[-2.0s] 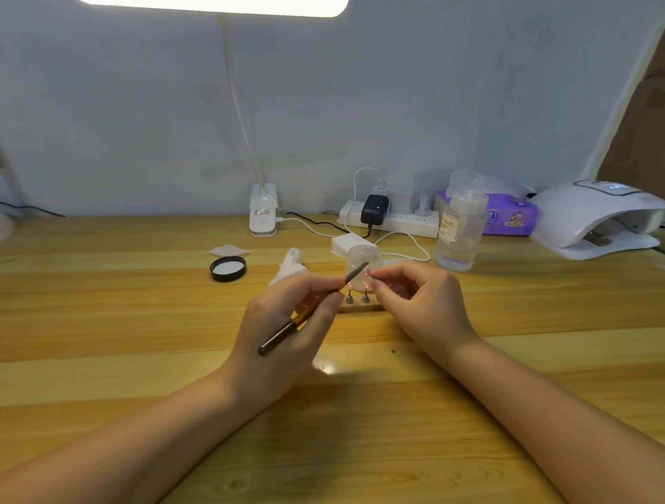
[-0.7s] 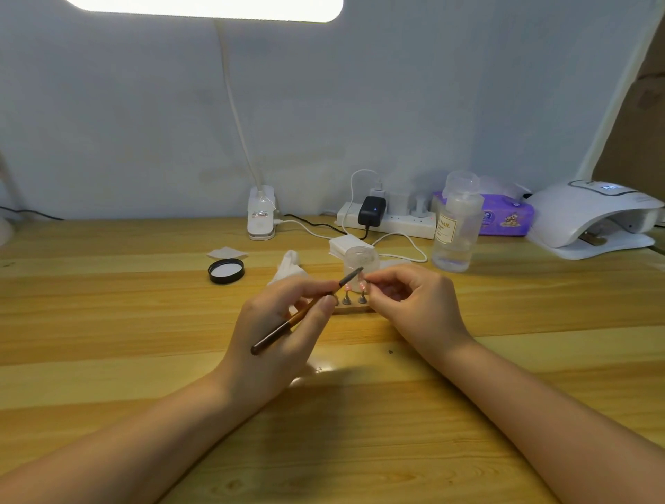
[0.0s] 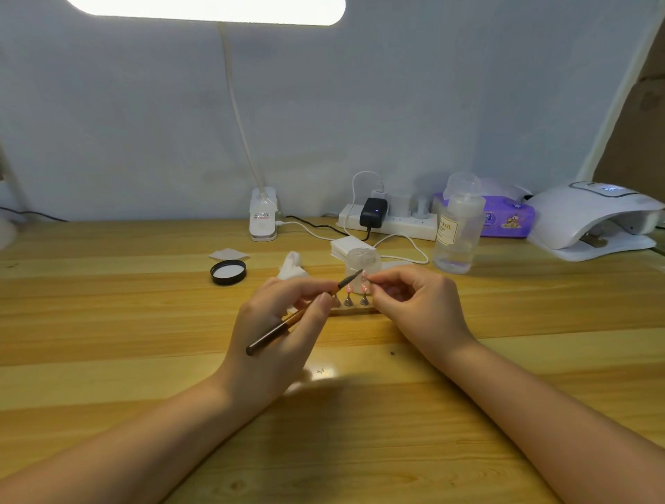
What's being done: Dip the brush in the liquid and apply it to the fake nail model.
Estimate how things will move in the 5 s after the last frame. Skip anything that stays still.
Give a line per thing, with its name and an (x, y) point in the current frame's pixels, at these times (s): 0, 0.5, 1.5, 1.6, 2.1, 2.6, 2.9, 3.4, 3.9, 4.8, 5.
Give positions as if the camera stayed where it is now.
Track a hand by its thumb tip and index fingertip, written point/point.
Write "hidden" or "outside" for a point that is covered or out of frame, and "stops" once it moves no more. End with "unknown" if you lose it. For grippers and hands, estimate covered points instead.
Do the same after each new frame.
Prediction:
brown-handled nail brush: (304, 312) (309, 313) (302, 309) (305, 307) (307, 316) (301, 318) (313, 311) (311, 315) (307, 322) (315, 313) (312, 324)
left hand: (333, 297)/(341, 282) (337, 302)/(345, 290) (334, 293)/(336, 282) (334, 293)/(339, 279) (330, 299)/(345, 299) (323, 296)/(339, 297) (336, 303)/(342, 286) (338, 302)/(343, 290) (331, 307)/(339, 302) (338, 303)/(347, 287) (336, 314)/(345, 308)

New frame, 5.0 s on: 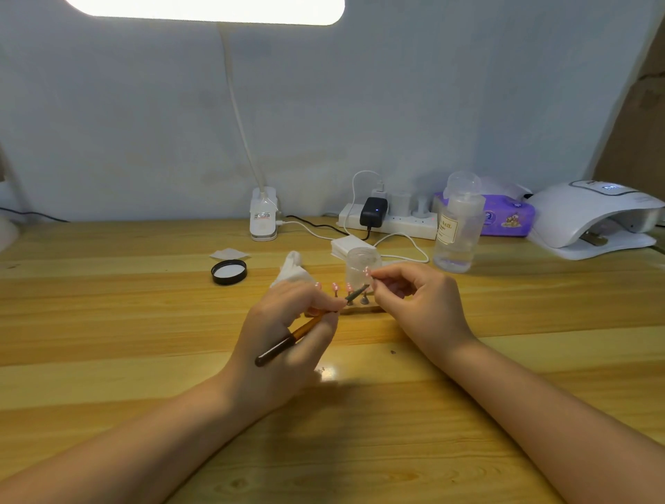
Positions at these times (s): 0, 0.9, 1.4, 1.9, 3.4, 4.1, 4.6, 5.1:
brown-handled nail brush: (313, 323) (310, 325) (317, 313) (314, 306) (307, 308) (306, 310) (311, 311) (314, 312)
left hand: (337, 313)/(346, 307) (333, 311)/(340, 304) (339, 304)/(349, 285) (335, 301)/(342, 276) (322, 290)/(332, 284) (315, 291)/(330, 287) (329, 297)/(340, 285) (331, 300)/(345, 287)

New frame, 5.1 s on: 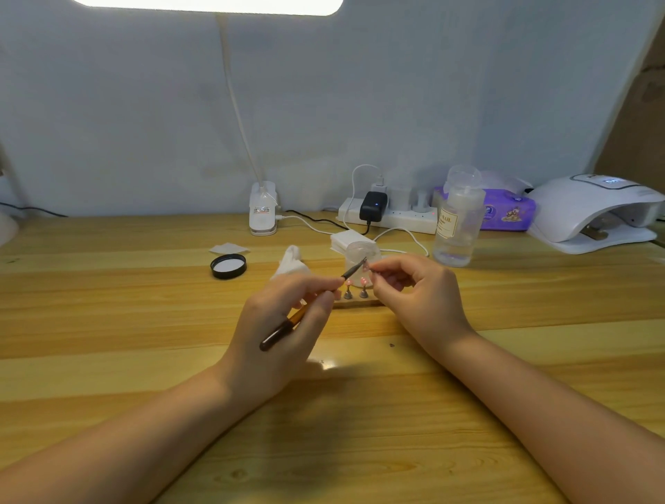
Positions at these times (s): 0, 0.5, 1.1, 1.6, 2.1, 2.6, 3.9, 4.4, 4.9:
brown-handled nail brush: (313, 304) (305, 305) (297, 296) (303, 293) (305, 300) (300, 308) (306, 300) (316, 305) (304, 305)
left hand: (329, 293)/(344, 280) (318, 288)/(336, 287) (309, 282)/(328, 279) (318, 285)/(333, 273) (317, 287)/(336, 279) (318, 293)/(336, 292) (323, 289)/(339, 278) (329, 296)/(346, 283) (320, 291)/(338, 283)

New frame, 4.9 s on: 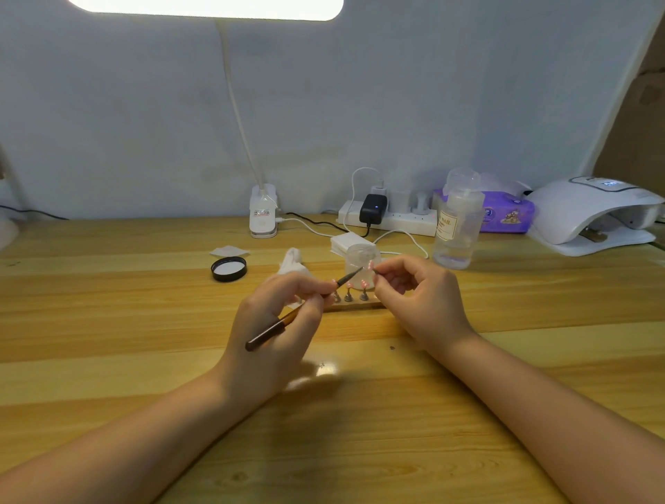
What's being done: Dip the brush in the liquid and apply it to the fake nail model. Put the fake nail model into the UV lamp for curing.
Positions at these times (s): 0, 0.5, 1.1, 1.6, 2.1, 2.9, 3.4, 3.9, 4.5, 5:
brown-handled nail brush: (304, 308) (310, 301) (301, 308) (296, 301) (294, 295) (285, 284) (283, 280) (279, 278) (289, 257) (469, 255)
wooden holder with fake nails: (349, 304) (349, 304) (349, 304) (349, 304) (349, 304) (351, 304) (351, 304) (351, 305) (380, 299) (657, 242)
small metal stand with pink fake nail: (374, 270) (370, 272) (387, 263) (379, 289) (381, 293) (383, 294) (384, 293) (385, 292) (416, 288) outside
left hand: (321, 294)/(338, 286) (324, 291)/(340, 276) (318, 293)/(333, 292) (311, 288)/(327, 279) (305, 284)/(321, 275) (299, 274)/(308, 260) (297, 270)/(306, 259) (295, 268)/(304, 257) (307, 241)/(317, 233) (486, 248)/(497, 246)
right hand: (374, 278)/(369, 271) (371, 278)/(366, 267) (384, 267)/(382, 262) (376, 289)/(376, 286) (369, 303)/(375, 289) (375, 303)/(375, 291) (376, 305)/(375, 293) (375, 304)/(378, 287) (409, 308)/(414, 297) outside

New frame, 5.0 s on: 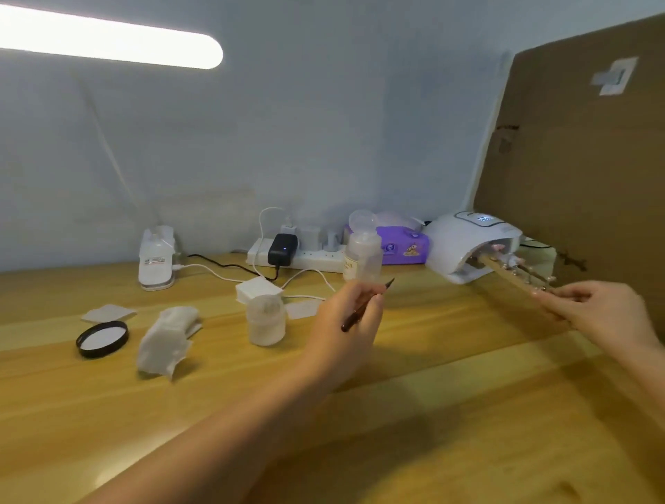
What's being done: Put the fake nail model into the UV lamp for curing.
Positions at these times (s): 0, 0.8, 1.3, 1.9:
brown-handled nail brush: (368, 304) (380, 316) (377, 316) (375, 314)
wooden holder with fake nails: (516, 279) (498, 265) (489, 260) (489, 260)
left hand: (383, 297)/(391, 294) (394, 310)/(402, 305) (391, 310)/(399, 304) (388, 308)/(397, 303)
right hand: (531, 291)/(543, 299) (497, 261)/(514, 283) (513, 241)/(519, 253) (481, 217)/(475, 216)

